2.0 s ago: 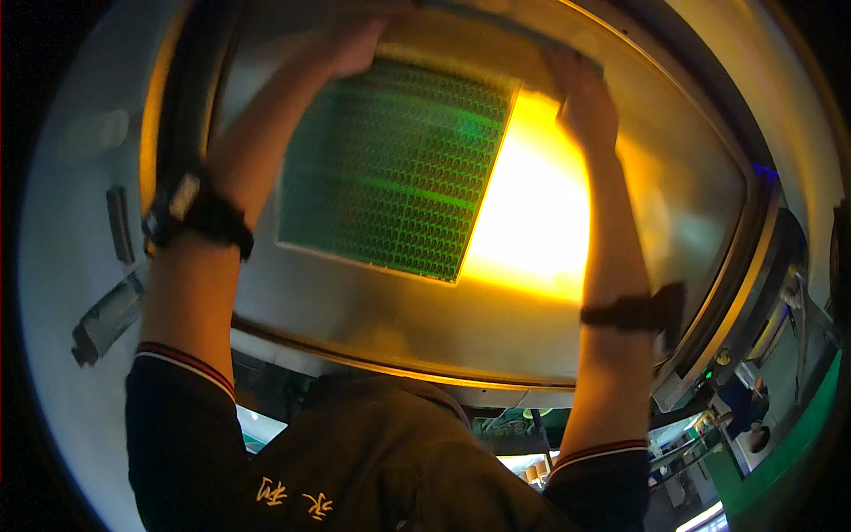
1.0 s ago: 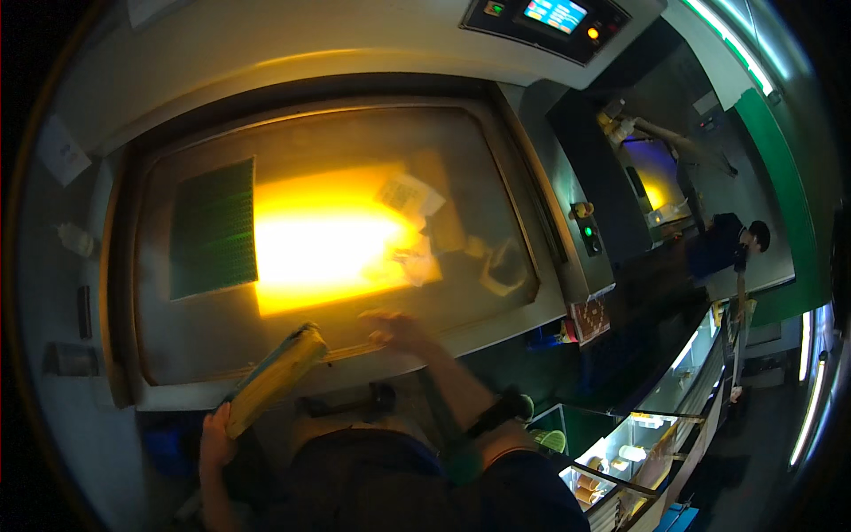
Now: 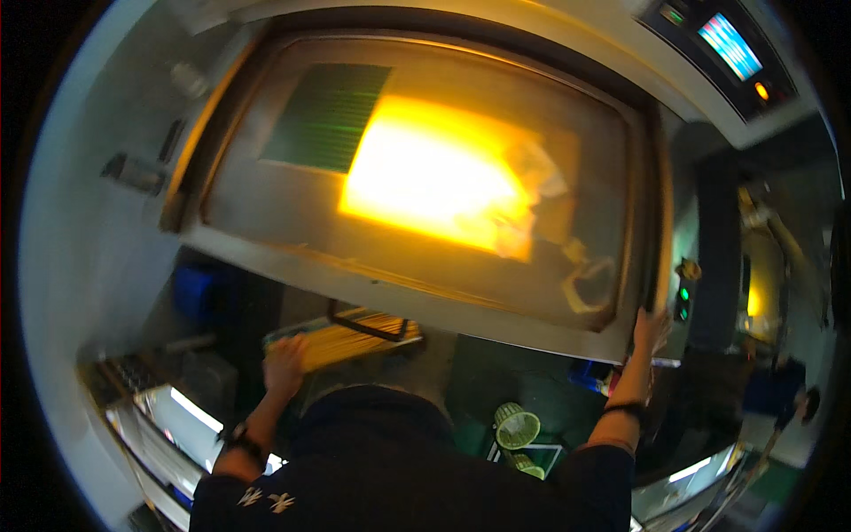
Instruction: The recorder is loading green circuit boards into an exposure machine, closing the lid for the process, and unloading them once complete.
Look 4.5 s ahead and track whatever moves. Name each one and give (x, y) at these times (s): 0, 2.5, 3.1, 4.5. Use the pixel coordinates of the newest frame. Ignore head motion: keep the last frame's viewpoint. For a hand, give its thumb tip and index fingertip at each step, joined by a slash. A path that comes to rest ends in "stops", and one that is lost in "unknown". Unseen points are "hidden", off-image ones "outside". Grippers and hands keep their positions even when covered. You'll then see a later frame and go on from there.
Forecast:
yellow squeegee with blue edge: (343, 339) (399, 273) stops
green circuit board: hidden (339, 59) (339, 59) (288, 144)
exposure tray lid with black handle: hidden (440, 80) (428, 119) (572, 37)
left hand: (299, 361)/(307, 343) (270, 308)/(270, 299) (225, 304)/(231, 293) (241, 167)/(251, 158)
right hand: (640, 312)/(665, 310) (386, 133)/(393, 120) (370, 271)/(401, 264) (161, 76)/(200, 73)

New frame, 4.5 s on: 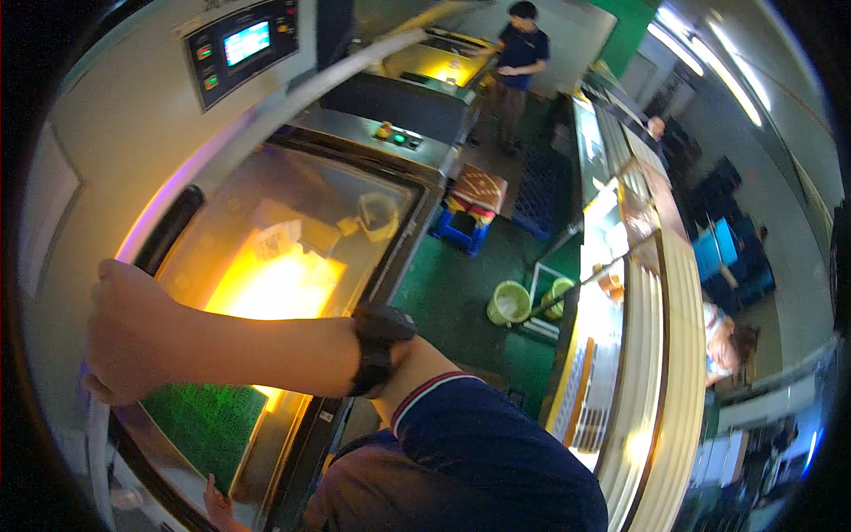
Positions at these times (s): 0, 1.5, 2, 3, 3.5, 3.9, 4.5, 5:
green circuit board: (202, 428) (566, 512) (584, 515) stops
exposure tray lid with black handle: (199, 166) (119, 282) stops
left hand: (213, 482)/(208, 473) (416, 508)/(412, 497) (401, 521)/(394, 506) (333, 506)/(330, 493) (365, 499)/(363, 486) (377, 504)/(373, 490) (379, 500)/(378, 488) (371, 501)/(370, 490)
right hand: (110, 377)/(126, 351) outside/(524, 524) (510, 518)/(502, 512) (361, 503)/(359, 492) (391, 496)/(387, 485) (407, 503)/(403, 492) (400, 504)/(396, 493) (392, 505)/(389, 494)

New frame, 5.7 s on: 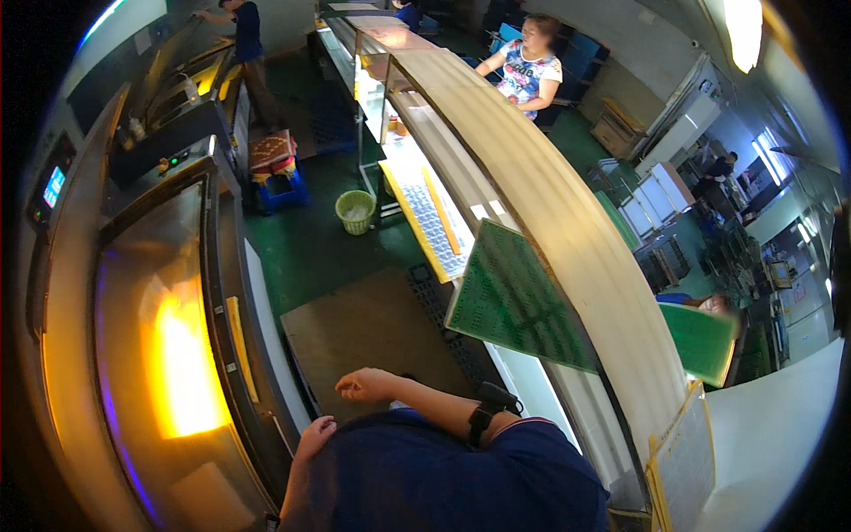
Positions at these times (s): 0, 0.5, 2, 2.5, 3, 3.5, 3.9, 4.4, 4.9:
yellow squeegee with blue edge: (241, 348) (241, 348) hidden hidden hidden hidden hidden (295, 298) (219, 249)
large striped green circuit board: (694, 339) (694, 339) (184, 462) (177, 470) stops
exposure tray lid with black handle: (66, 299) (66, 299) (66, 299) (125, 443) (167, 408) (166, 387) (191, 407) stops
left hand: (336, 425)/(332, 418) (346, 405)/(344, 397) (237, 445)/(220, 454) (238, 452)/(231, 463) (206, 399)/(194, 403) (215, 423)/(198, 435) (216, 423)/(199, 435) unknown
right hand: (349, 394)/(342, 388) (497, 339)/(510, 311) (112, 334)/(92, 293) (125, 316)/(113, 303) (273, 345)/(266, 333) (269, 364)/(259, 355) (276, 333)/(273, 333) (301, 290)/(298, 288) (270, 219)/(262, 219)

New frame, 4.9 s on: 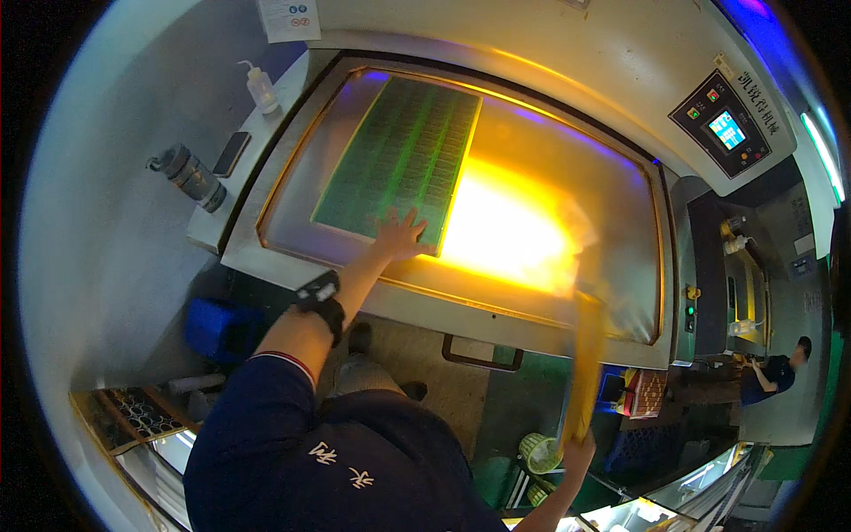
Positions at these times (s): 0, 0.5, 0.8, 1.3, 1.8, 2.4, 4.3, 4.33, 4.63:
yellow squeegee with blue edge: (585, 352) (381, 280) (419, 143) (445, 99) (385, 301) (466, 122) (450, 311) (436, 305) (443, 177)
left hand: (434, 254)/(431, 218) (323, 265)/(344, 241) (365, 138)/(388, 126) (391, 88)/(407, 79) (331, 291)/(354, 270) (420, 112)/(441, 102) (376, 305)/(399, 277) (370, 298)/(394, 271) (381, 191)/(390, 173)
right hand: (570, 436)/(577, 424) (441, 292)/(428, 268) (473, 166)/(456, 146) (473, 111)/(464, 99) (453, 318)/(435, 291) (513, 138)/(500, 119) (599, 329)/(615, 320) (577, 347)/(595, 335) (493, 400)/(522, 392)

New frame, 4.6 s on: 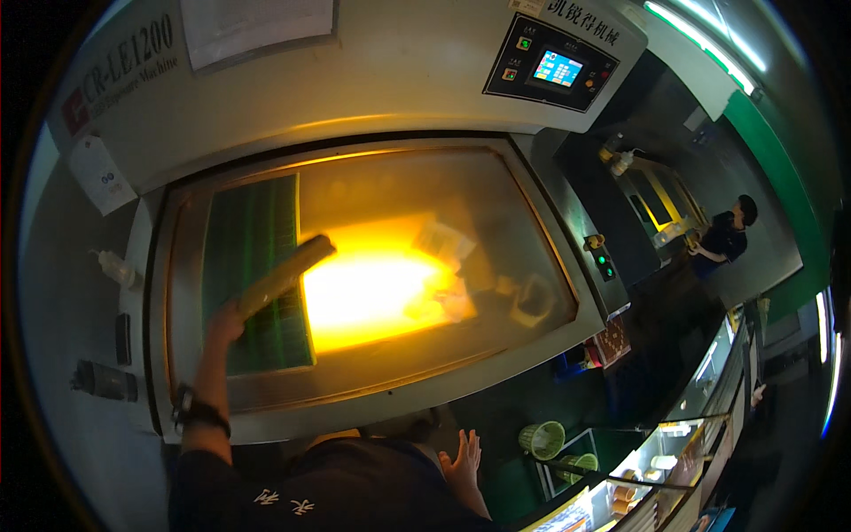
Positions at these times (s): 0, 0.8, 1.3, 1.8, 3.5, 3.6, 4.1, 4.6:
yellow squeegee with blue edge: (282, 277) (335, 377) (363, 374) (392, 360) hidden hidden hidden hidden
exposure tray lid with black handle: hidden hidden hidden hidden (222, 284) (223, 277) (293, 214) (348, 189)
left hand: (237, 322)/(236, 300) (281, 395)/(297, 368) (330, 418)/(323, 378) (337, 470)/(322, 450) (111, 400)/(120, 349) (102, 394)/(113, 343) (59, 337)/(77, 298) (182, 347)/(187, 322)
right hand: (440, 449)/(462, 427) (393, 385)/(378, 356) (422, 368)/(401, 350) (442, 355)/(428, 342) (262, 399)/(252, 374) (276, 370)/(271, 340) (352, 315)/(375, 291) (348, 379)/(365, 380)

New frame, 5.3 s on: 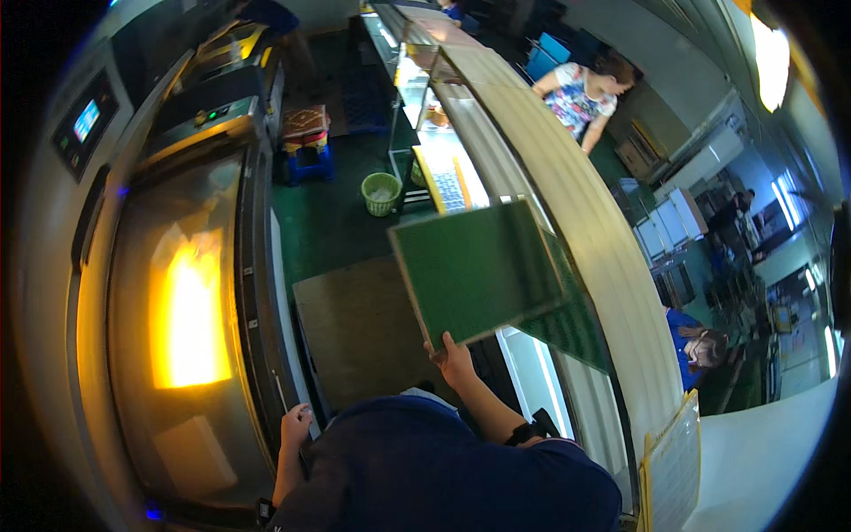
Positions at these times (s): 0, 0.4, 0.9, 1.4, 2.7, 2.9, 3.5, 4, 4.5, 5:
green circuit board: (476, 270) (554, 310) (564, 315) stops
left hand: (309, 413)/(305, 405) (355, 397)/(348, 389) (353, 394)/(347, 386) (312, 391)/(310, 385) (367, 418)/(358, 410) (358, 426)/(352, 420) (362, 368)/(360, 364) (375, 375)/(375, 368) (340, 380)/(340, 376) (326, 380)/(324, 376)
right hand: (450, 333)/(443, 331) (526, 336)/(512, 340) (579, 285)/(605, 251) unknown

